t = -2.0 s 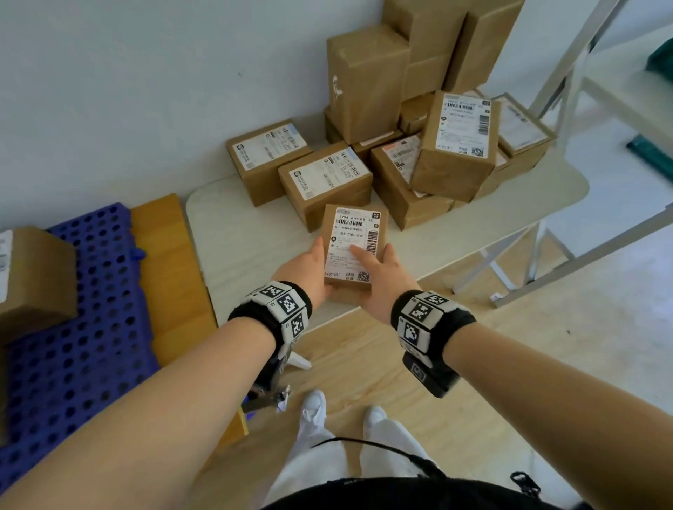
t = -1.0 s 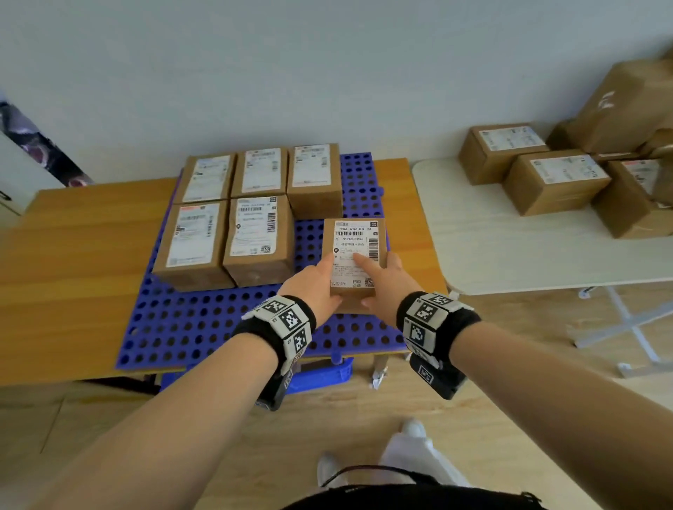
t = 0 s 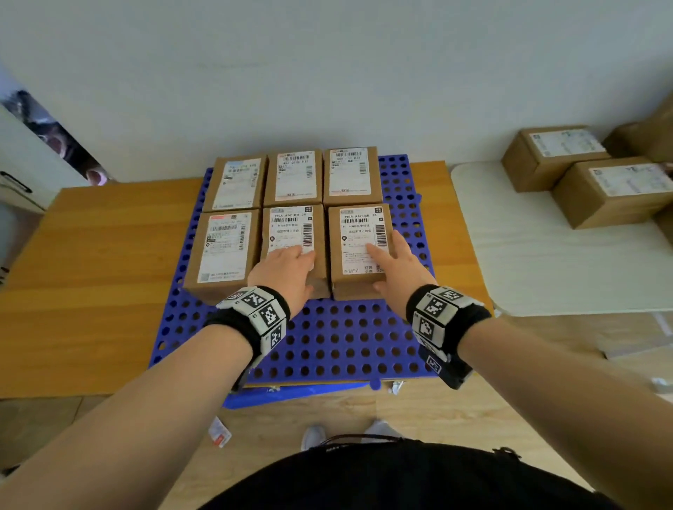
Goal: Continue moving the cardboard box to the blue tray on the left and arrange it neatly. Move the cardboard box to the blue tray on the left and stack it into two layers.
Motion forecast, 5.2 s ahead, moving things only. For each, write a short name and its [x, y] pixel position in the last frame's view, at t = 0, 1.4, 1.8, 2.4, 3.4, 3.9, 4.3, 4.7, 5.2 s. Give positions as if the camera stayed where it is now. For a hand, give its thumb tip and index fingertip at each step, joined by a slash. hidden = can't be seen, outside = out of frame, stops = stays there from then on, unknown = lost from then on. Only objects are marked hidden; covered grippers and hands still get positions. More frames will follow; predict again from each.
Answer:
left hand: [313, 282]/[313, 251] [284, 290]/[270, 242] [283, 288]/[269, 243] [280, 289]/[269, 244] [551, 284]/[554, 241] outside outside outside outside
right hand: [379, 280]/[369, 239] [363, 285]/[353, 243] [363, 285]/[351, 243] [369, 286]/[350, 240] [604, 311]/[637, 257] outside outside outside outside

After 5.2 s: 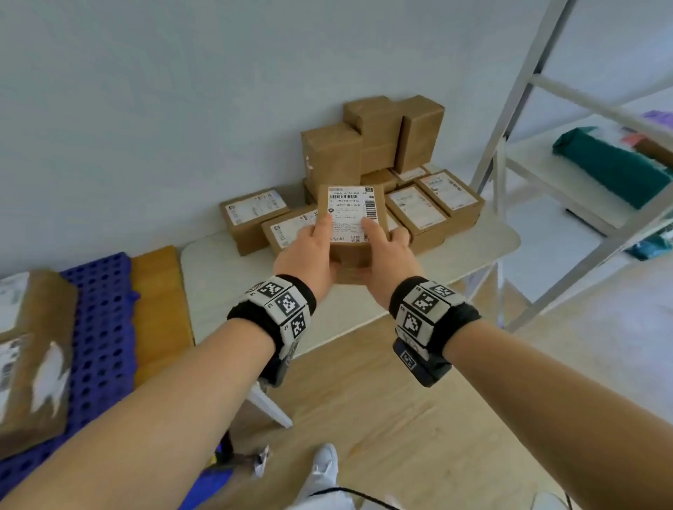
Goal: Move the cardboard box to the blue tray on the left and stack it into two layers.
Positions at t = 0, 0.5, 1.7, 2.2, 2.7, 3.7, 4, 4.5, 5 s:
cardboard box with white label: [352, 224] [93, 300] outside outside outside outside outside outside outside
left hand: [334, 257]/[327, 210] [66, 365]/[20, 304] outside outside outside outside outside outside [98, 358]/[126, 316]
right hand: [369, 263]/[364, 217] [111, 351]/[85, 298] outside outside outside outside outside outside [137, 376]/[164, 348]

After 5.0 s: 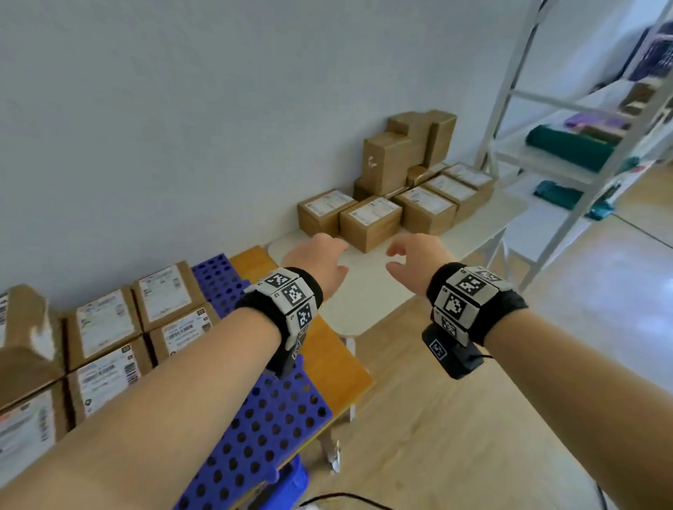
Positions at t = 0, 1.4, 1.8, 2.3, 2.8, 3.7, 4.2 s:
cardboard box with blue-marked label: [370, 222] [370, 236] [361, 232] [290, 237] [161, 273] [116, 295] [104, 298]
left hand: [346, 262]/[345, 241] [367, 238]/[353, 220] [371, 240]/[348, 217] [301, 260]/[271, 227] [158, 316]/[132, 282] [62, 348]/[24, 322] [18, 353]/[14, 329]
right hand: [388, 260]/[386, 250] [387, 243]/[369, 224] [387, 238]/[367, 220] [320, 253]/[295, 229] [187, 296]/[152, 270] [124, 307]/[98, 282] [100, 314]/[79, 288]

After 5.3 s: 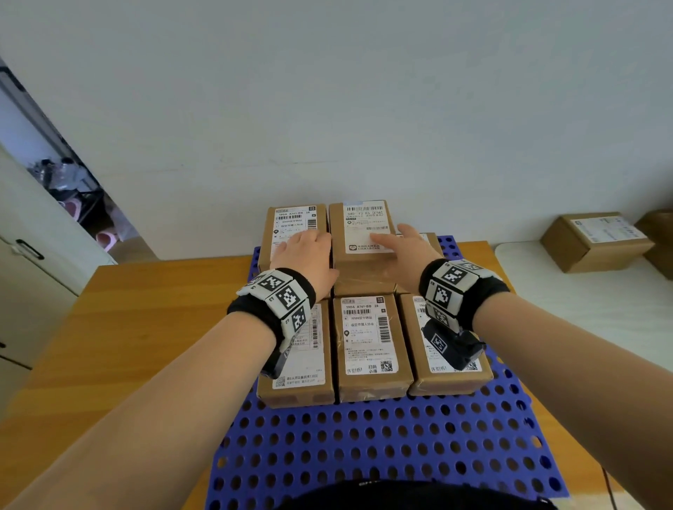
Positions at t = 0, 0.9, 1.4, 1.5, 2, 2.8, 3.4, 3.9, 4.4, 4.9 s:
cardboard box with blue-marked label: [596, 241] [596, 241] [596, 241] [596, 241] [602, 236] [600, 257] [565, 234] [465, 237] [448, 242] [432, 237]
left hand: [338, 265]/[328, 233] [615, 312]/[600, 289] [669, 282]/[649, 263] [654, 271]/[635, 255] [591, 250]/[575, 240] [607, 282]/[591, 252] [551, 268]/[543, 229] [451, 263]/[442, 240] [397, 268]/[395, 233] [383, 262]/[391, 244]
right hand: [392, 265]/[374, 230] outside outside outside [587, 253]/[596, 227] [643, 288]/[615, 262] [592, 270]/[579, 235] [495, 265]/[471, 233] [476, 260]/[460, 227] [467, 255]/[448, 227]

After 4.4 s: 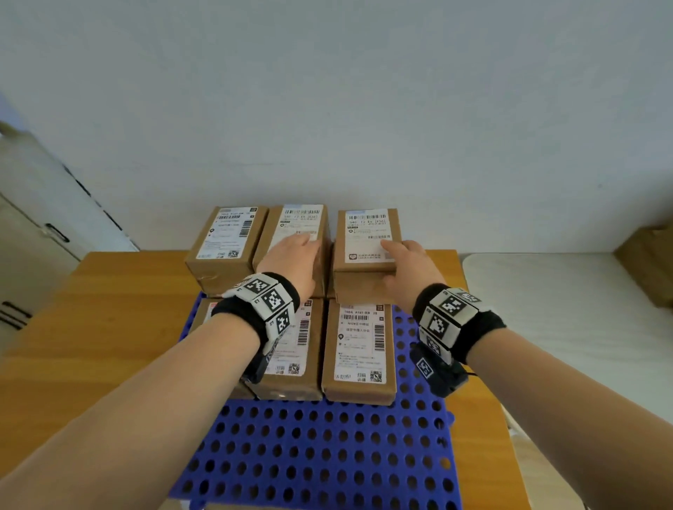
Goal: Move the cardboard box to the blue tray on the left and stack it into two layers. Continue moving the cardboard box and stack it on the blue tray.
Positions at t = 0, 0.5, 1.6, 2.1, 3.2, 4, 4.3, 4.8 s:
cardboard box with blue-marked label: [367, 250] [357, 244] stops
left hand: [312, 272]/[318, 238] [300, 266]/[315, 249] [304, 266]/[314, 247] [317, 265]/[321, 239] outside/[672, 355] outside outside outside
right hand: [393, 270]/[384, 235] [385, 265]/[374, 234] [379, 272]/[374, 238] [370, 274]/[380, 232] outside outside outside outside

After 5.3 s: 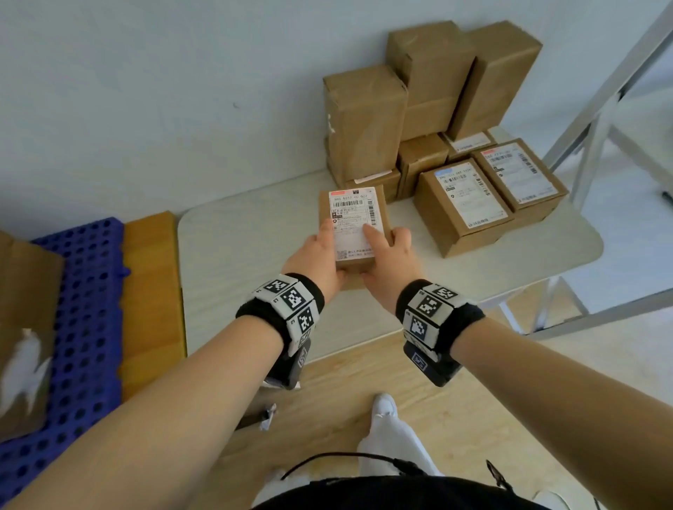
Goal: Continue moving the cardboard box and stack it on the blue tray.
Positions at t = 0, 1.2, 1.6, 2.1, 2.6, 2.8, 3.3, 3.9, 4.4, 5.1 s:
cardboard box with red-marked label: [354, 228] outside outside outside outside outside outside outside outside outside
left hand: [341, 267]/[328, 218] outside outside outside outside outside outside outside outside outside
right hand: [365, 266]/[368, 221] outside outside outside outside outside outside outside outside outside

